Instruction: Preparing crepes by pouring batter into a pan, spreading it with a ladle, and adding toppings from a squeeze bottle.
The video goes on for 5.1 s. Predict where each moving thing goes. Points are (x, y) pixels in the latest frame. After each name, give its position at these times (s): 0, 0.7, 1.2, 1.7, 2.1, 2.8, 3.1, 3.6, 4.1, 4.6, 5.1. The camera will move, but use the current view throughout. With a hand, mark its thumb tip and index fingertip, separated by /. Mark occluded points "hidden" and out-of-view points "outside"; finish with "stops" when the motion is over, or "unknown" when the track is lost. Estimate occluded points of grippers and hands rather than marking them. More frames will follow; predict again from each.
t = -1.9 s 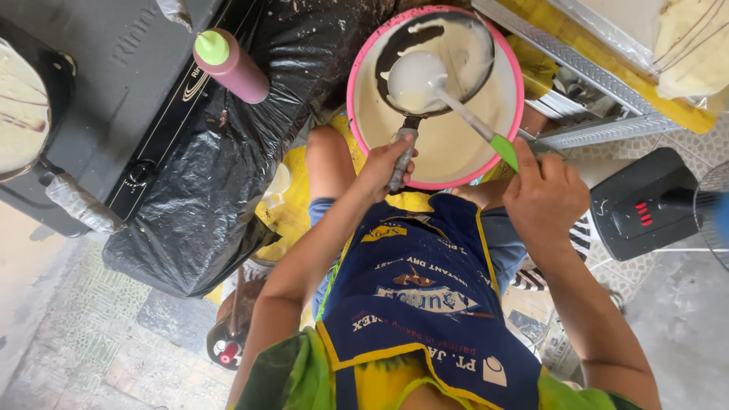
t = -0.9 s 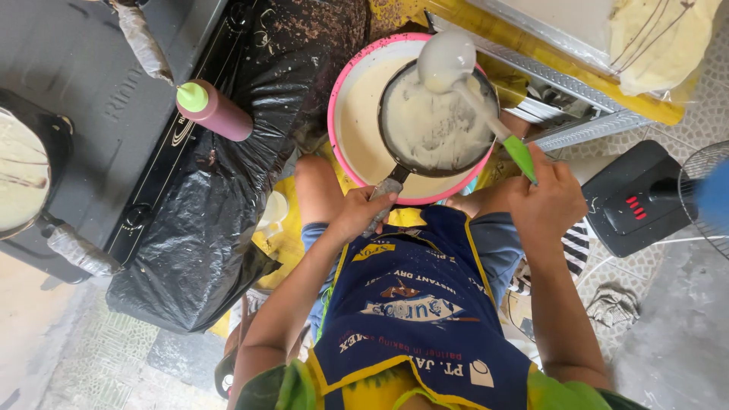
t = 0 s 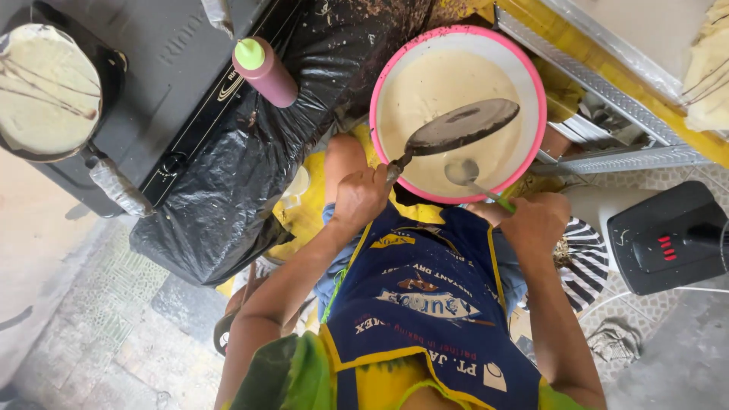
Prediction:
black crepe pan with wrapped handle: (460, 128) (457, 110) (464, 77) (401, 25) outside outside stops
black crepe pan with wrapped handle: (218, 14) (218, 14) outside outside outside outside outside outside (157, 91) (343, 128) (482, 155)
ladle with green handle: (481, 189) (492, 213) stops
chocolate squeeze bottle with green cap: (265, 73) (265, 73) (265, 73) (265, 73) (265, 73) (265, 73) (265, 73) (265, 73) (265, 73) (419, 106) (545, 206)
left hand: (393, 180)/(383, 166) (391, 165)/(387, 159) (395, 165)/(383, 164) (376, 105)/(376, 116) outside (382, 82)/(408, 102) (385, 122)/(402, 135) (508, 122)/(501, 93) (286, 212)/(270, 200) (341, 218)/(338, 236) (432, 222)/(423, 238)
right hand: (510, 215)/(510, 202) (411, 154)/(418, 153) outside/(223, 16) outside (629, 15)/(576, 13) outside outside (682, 2)/(683, 15) (299, 107)/(317, 45) (390, 113)/(414, 73) (509, 206)/(540, 180)

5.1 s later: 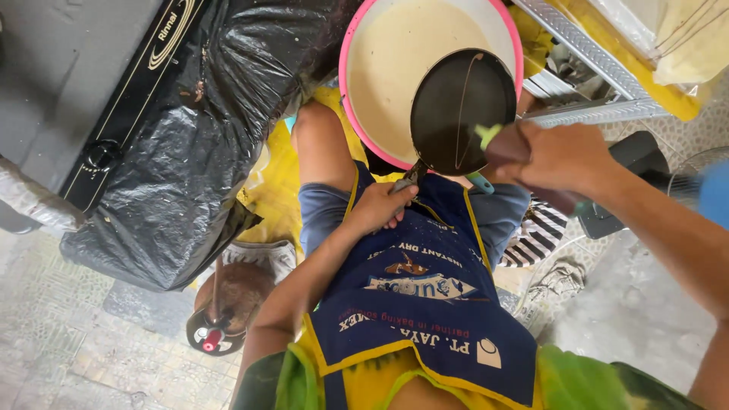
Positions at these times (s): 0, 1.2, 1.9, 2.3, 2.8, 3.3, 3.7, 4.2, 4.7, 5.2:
black crepe pan with wrapped handle: (464, 112) (353, 72) (405, 47) (398, 31) (402, 23) (447, 80) (465, 76) (448, 68) (445, 83) (444, 84)
ladle with green handle: (480, 181) (452, 162) (513, 104) (469, 61) (475, 48) (486, 76) (529, 82) (528, 97) (468, 145) (454, 165)
chocolate squeeze bottle with green cap: (533, 165) (227, 12) stops
left hand: (414, 188)/(405, 206) (336, 191)/(320, 204) (358, 120)/(329, 121) (367, 100)/(356, 131) (384, 131)/(391, 146) (409, 125)/(398, 144) (409, 155)/(397, 166) (399, 147)/(385, 157) (359, 137)/(356, 129) (358, 149)/(356, 139)
right hand: (498, 168)/(526, 136) (454, 167)/(460, 157) (579, 132)/(568, 119) (531, 121)/(531, 89) (545, 120)/(543, 87) (522, 140)/(535, 116) (556, 154)/(573, 129) (564, 163)/(577, 140) (494, 172)/(494, 159) (450, 177)/(457, 171)

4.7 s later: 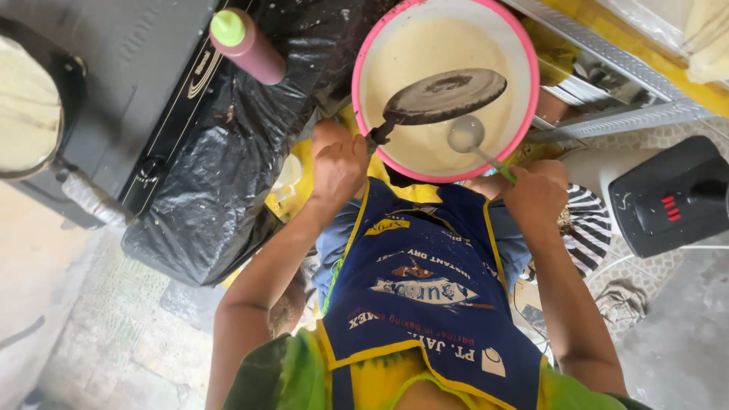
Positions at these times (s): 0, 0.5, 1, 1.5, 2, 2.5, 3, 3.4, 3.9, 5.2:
black crepe pan with wrapped handle: (444, 97) (442, 97) (388, 93) outside (26, 114) (26, 116) stops
black crepe pan with wrapped handle: (23, 106) (23, 106) (23, 106) (51, 117) outside outside outside outside (111, 163) (378, 72)
ladle with green handle: (484, 156) (466, 175) (472, 177) (478, 180) (484, 183) stops
chocolate squeeze bottle with green cap: (248, 47) (248, 47) (248, 47) (248, 47) (248, 47) (248, 47) (248, 47) (248, 47) (248, 47) (511, 107)
chocolate-striped crepe: (23, 106) (23, 106) (23, 106) (145, 33) outside outside (727, 44) stops
left hand: (359, 149)/(356, 142) (362, 161)/(361, 152) (282, 177)/(277, 163) (215, 138)/(237, 149) (75, 171)/(105, 171) unknown
right hand: (507, 182)/(508, 169) (449, 185)/(460, 180) (189, 198)/(192, 188) outside (475, 72)/(425, 43) outside outside outside/(552, 24) (252, 91)/(265, 10) (470, 110)/(491, 61)

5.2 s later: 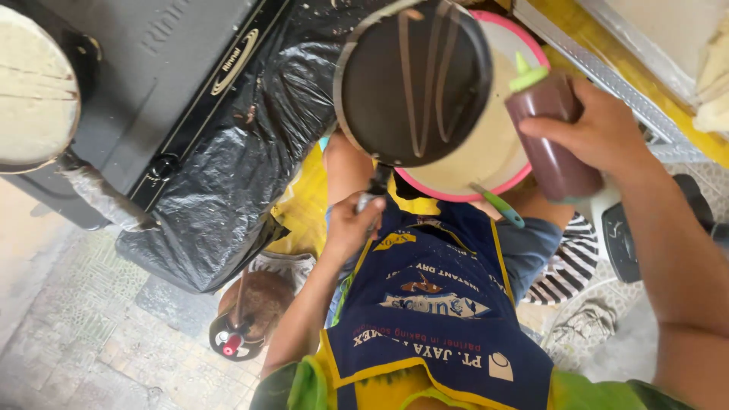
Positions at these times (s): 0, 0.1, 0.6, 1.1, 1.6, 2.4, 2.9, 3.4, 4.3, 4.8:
black crepe pan with wrapped handle: (412, 83) (294, 65) (294, 86) (442, 116) (446, 100) (441, 71) (488, 125) (515, 120) (514, 120) (514, 111)
ladle with green handle: (498, 205) (498, 205) (510, 186) (523, 165) (533, 149) (522, 100) (541, 119) (572, 134) (575, 141) (562, 144)
chocolate squeeze bottle with green cap: (552, 134) (473, 77) (371, 59) (285, 44) stops
left hand: (380, 203)/(377, 215) (330, 206)/(328, 220) (329, 229)/(325, 238) (393, 186)/(369, 185) (397, 156)/(364, 166) (414, 170)/(419, 181) (445, 155)/(432, 174) (451, 186)/(431, 200) stops
right hand: (515, 134)/(536, 88) (447, 91)/(471, 23) (364, 119)/(374, 93) (549, 176)/(549, 179) (605, 196)/(598, 166) (595, 178)/(587, 142) (576, 191)/(590, 162) (603, 210)/(620, 179) (606, 218)/(626, 186) (604, 217)/(622, 188)

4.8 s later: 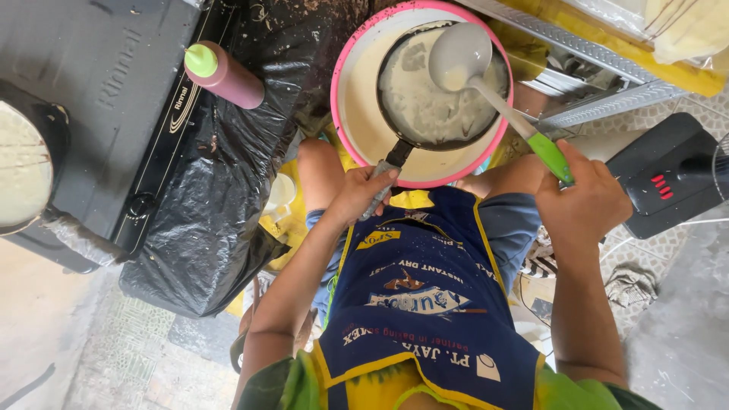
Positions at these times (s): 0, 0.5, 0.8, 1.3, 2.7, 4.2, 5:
black crepe pan with wrapped handle: hidden hidden hidden outside outside (83, 142) (420, 124)
black crepe pan with wrapped handle: (443, 87) (442, 97) (431, 96) (366, 65) hidden outside outside
ladle with green handle: (501, 108) (480, 148) (471, 162) (485, 174) stops
chocolate squeeze bottle with green cap: (224, 75) (224, 75) (224, 75) (224, 75) (224, 75) (224, 75) (463, 131)
chocolate-striped crepe: hidden hidden hidden hidden outside (701, 6) (701, 6)
left hand: (395, 171)/(391, 186) (360, 166)/(343, 154) (362, 165)/(345, 155) (375, 160)/(370, 176) (324, 42)/(366, 51) (284, 176)/(270, 169) (388, 207)/(385, 218)
right hand: (558, 171)/(566, 137) (510, 172)/(510, 161) (486, 179)/(487, 168) (435, 135)/(441, 133) (710, 34)/(720, 19) (306, 87)/(305, 64) (438, 156)/(463, 108)

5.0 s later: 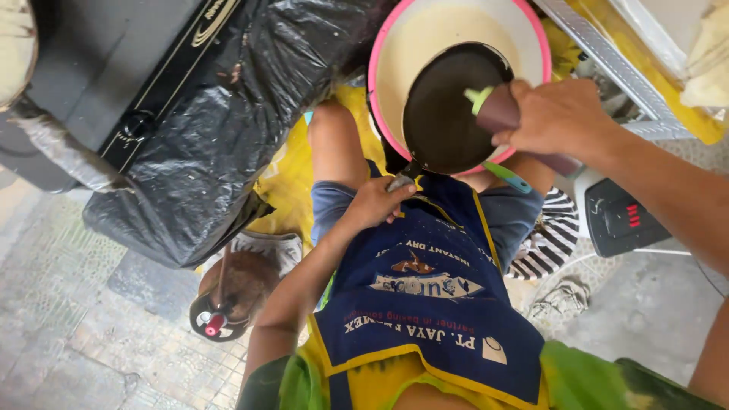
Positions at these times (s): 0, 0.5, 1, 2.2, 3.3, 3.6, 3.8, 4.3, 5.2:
black crepe pan with wrapped handle: (458, 108) (481, 95) (104, 82) (442, 46) (472, 17) (475, 84) (488, 91) (514, 88) (501, 79)
ladle with green handle: (506, 177) (506, 177) (506, 177) (552, 111) (521, 78) (539, 76) (539, 84) (581, 77) (516, 143)
chocolate squeeze bottle with green cap: (521, 125) (558, 181) outside stops
left hand: (413, 186)/(404, 197) (429, 174)/(419, 187) (245, 189)/(239, 195) (397, 116)/(368, 119) (442, 116)/(442, 136) (447, 122)/(432, 142) (452, 145)/(433, 156) (464, 162)/(447, 171) (417, 135)/(399, 122)
right hand: (487, 145)/(520, 101) (524, 172)/(548, 146) (273, 27)/outside (614, 152)/(609, 124) (596, 163)/(589, 124) (571, 151)/(587, 121) (567, 155)/(581, 128) (598, 165)/(620, 135) (542, 181)/(537, 167)

